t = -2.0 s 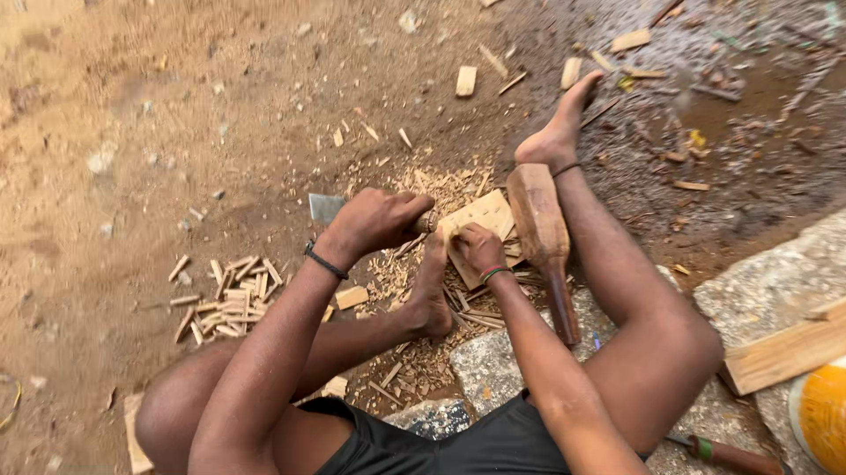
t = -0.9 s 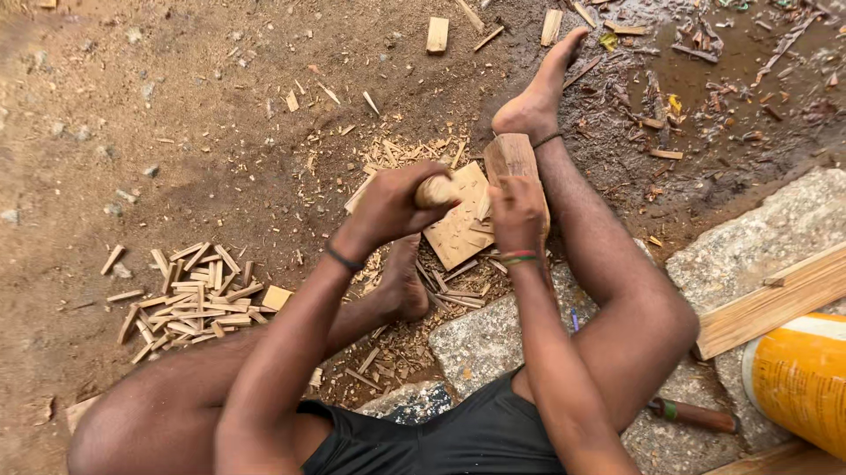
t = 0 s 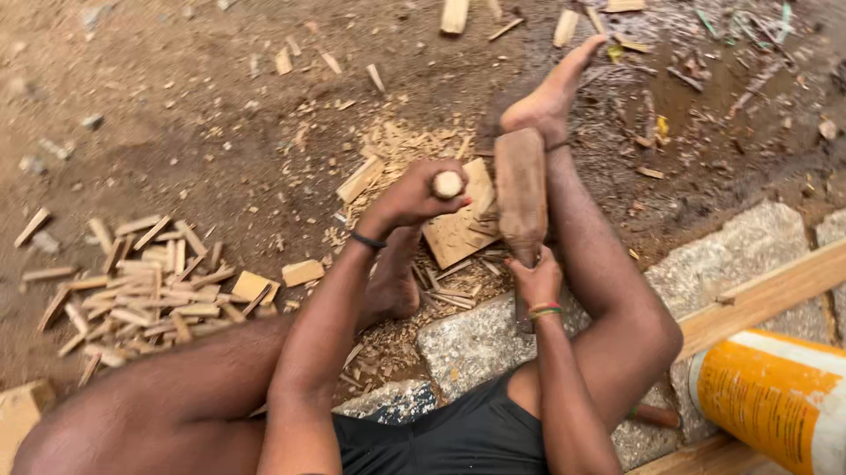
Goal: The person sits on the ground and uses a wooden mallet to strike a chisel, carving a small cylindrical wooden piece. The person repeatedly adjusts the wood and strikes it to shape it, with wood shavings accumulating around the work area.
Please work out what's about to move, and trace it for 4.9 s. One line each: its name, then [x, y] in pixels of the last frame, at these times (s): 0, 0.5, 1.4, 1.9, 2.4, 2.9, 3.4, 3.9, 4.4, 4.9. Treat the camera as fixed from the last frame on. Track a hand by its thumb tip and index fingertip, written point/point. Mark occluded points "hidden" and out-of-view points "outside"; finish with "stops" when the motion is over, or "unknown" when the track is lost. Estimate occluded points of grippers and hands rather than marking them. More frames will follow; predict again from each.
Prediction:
wide-blade chisel with wooden handle: [443, 197] [455, 203] [444, 187] [461, 195] [455, 205] [450, 201] [425, 194] [397, 187] [414, 178] [437, 195]
wooden mallet: [522, 211] [741, 251] [743, 294] [686, 270] [641, 252] [558, 250] [491, 248] [582, 238] [550, 218] [546, 235]
left hand: [470, 203]/[462, 187] [478, 218]/[470, 204] [466, 204]/[465, 192] [475, 209]/[478, 195] [471, 216]/[467, 205] [466, 214]/[460, 201] [470, 232]/[465, 218] [428, 178]/[416, 178] [446, 171]/[433, 168] [479, 187]/[458, 182]
right hand: [509, 259]/[536, 242] [653, 259]/[703, 253] [593, 325]/[619, 324] [580, 243]/[624, 221] [587, 243]/[622, 210] [591, 46]/[570, 65] [519, 269]/[561, 244] [522, 269]/[533, 262] [505, 258]/[519, 257] [513, 267]/[531, 265]

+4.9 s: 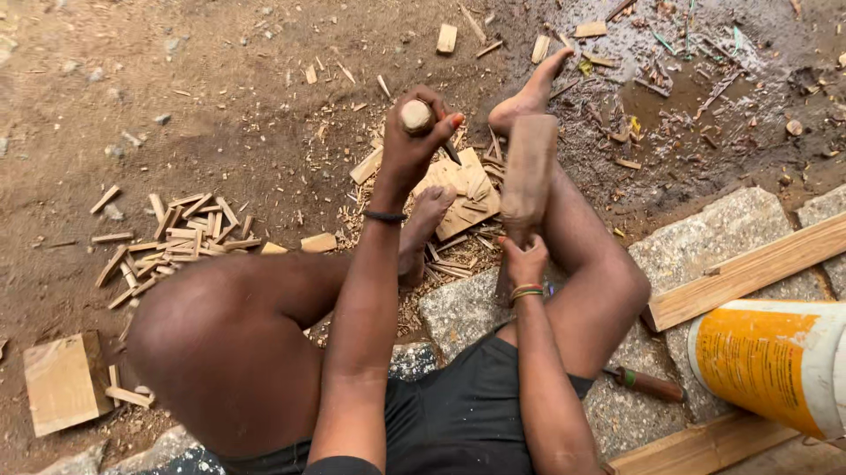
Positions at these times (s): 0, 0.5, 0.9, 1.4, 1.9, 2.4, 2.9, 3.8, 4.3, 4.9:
wide-blade chisel with wooden handle: [426, 129] [436, 127] [331, 86] [256, 72] [272, 130] [273, 147] [271, 151] [261, 150] [252, 154] [232, 166]
wooden mallet: [525, 194] [526, 200] [507, 195] stops
small wooden peg: [475, 207] [475, 207] [475, 207] [443, 157] [425, 148] [419, 151] [416, 156] [414, 164] [408, 185] [302, 264]
left hand: [458, 121]/[442, 119] [473, 129]/[455, 121] [388, 92]/[385, 85] [307, 93]/[304, 75] [315, 151]/[321, 139] [316, 168]/[321, 157] [317, 170]/[318, 160] [311, 171]/[310, 157] [301, 175]/[307, 156] [282, 182]/[284, 161]
right hand: [502, 239]/[518, 240] [501, 237]/[527, 237] [507, 228]/[525, 222] [437, 197]/[443, 182] [431, 176]/[422, 174] [433, 179]/[422, 178] [432, 179]/[421, 181] [424, 182]/[423, 190] [412, 198]/[415, 203] [305, 277]/[307, 278]

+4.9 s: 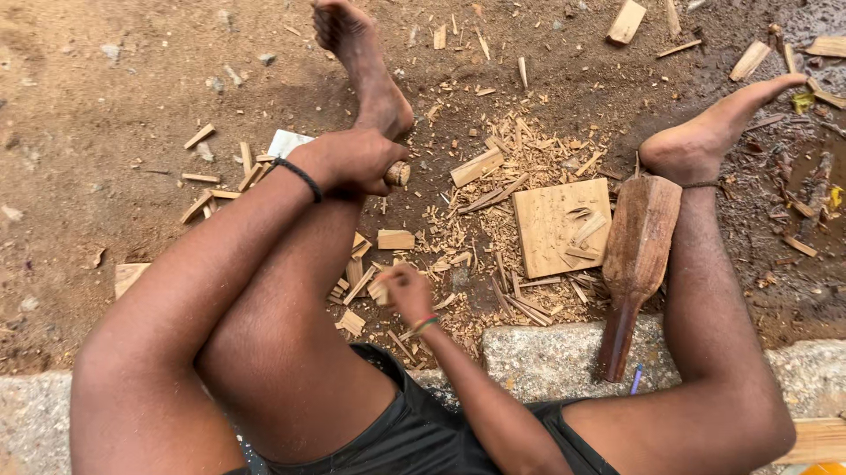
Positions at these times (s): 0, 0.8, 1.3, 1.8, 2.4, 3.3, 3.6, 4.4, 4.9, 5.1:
wide-blade chisel with wooden handle: [341, 160] [337, 167] [330, 160] [333, 151] [380, 144] [407, 188] [408, 179] [391, 162] [712, 212] [695, 227]
wooden mallet: [636, 257] [636, 257] [636, 257] [636, 257] [636, 257] [636, 257] [636, 257] [636, 257] [654, 269] [647, 265]
small wooden stick: hidden hidden [380, 260] [371, 237] [522, 291] [575, 235] [577, 239] [597, 251] [597, 251] hidden
small rectangular wood block: [395, 239] [395, 239] [395, 239] [409, 226] [435, 235] stops
left hand: [386, 190]/[395, 165] [384, 192]/[392, 165] [381, 194]/[388, 168] [377, 185]/[389, 163] [425, 180]/[442, 158] [447, 228]/[456, 207] [450, 219]/[449, 197] [442, 202]/[438, 180] [748, 255]/[749, 219] [737, 256]/[733, 224]
right hand: [381, 279]/[383, 279] [344, 300]/[345, 268] [410, 253]/[431, 243] [383, 255]/[377, 243] [508, 277]/[514, 266] [560, 236]/[559, 218] [558, 235]/[554, 217] [603, 230]/[622, 217] [616, 307]/[679, 299] [620, 304]/[671, 296]

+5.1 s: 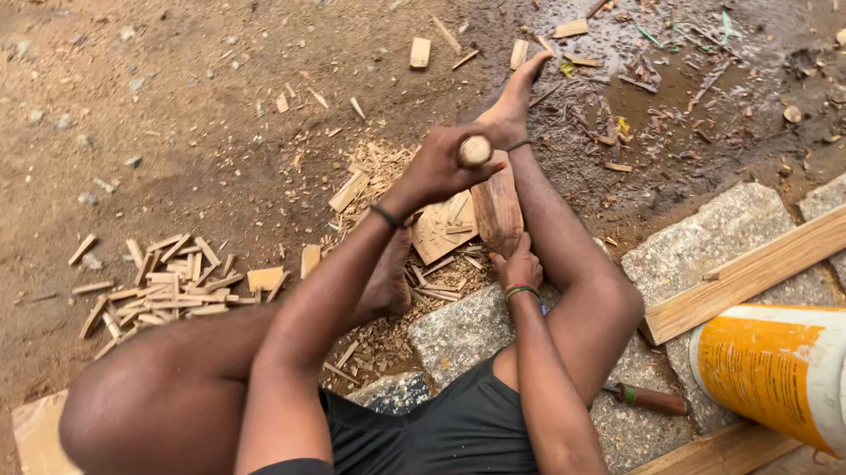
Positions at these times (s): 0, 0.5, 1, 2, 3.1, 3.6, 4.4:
wide-blade chisel with wooden handle: [465, 161] [451, 195] [422, 175] [440, 191] [425, 192] [420, 198] [440, 201]
wooden mallet: [500, 218] [503, 216] [491, 215] [713, 258] [504, 197] [675, 215] [659, 233]
left hand: [499, 169]/[487, 149] [482, 194]/[471, 182] [455, 169]/[441, 165] [474, 192]/[462, 180] [454, 205]/[445, 185] [449, 201]/[437, 196] [473, 207]/[457, 196]
right hand: [491, 256]/[524, 233] [487, 252]/[523, 238] [486, 255]/[517, 237] [617, 243]/[669, 234] [521, 240]/[556, 198] [583, 261]/[633, 248] [564, 273]/[592, 272]

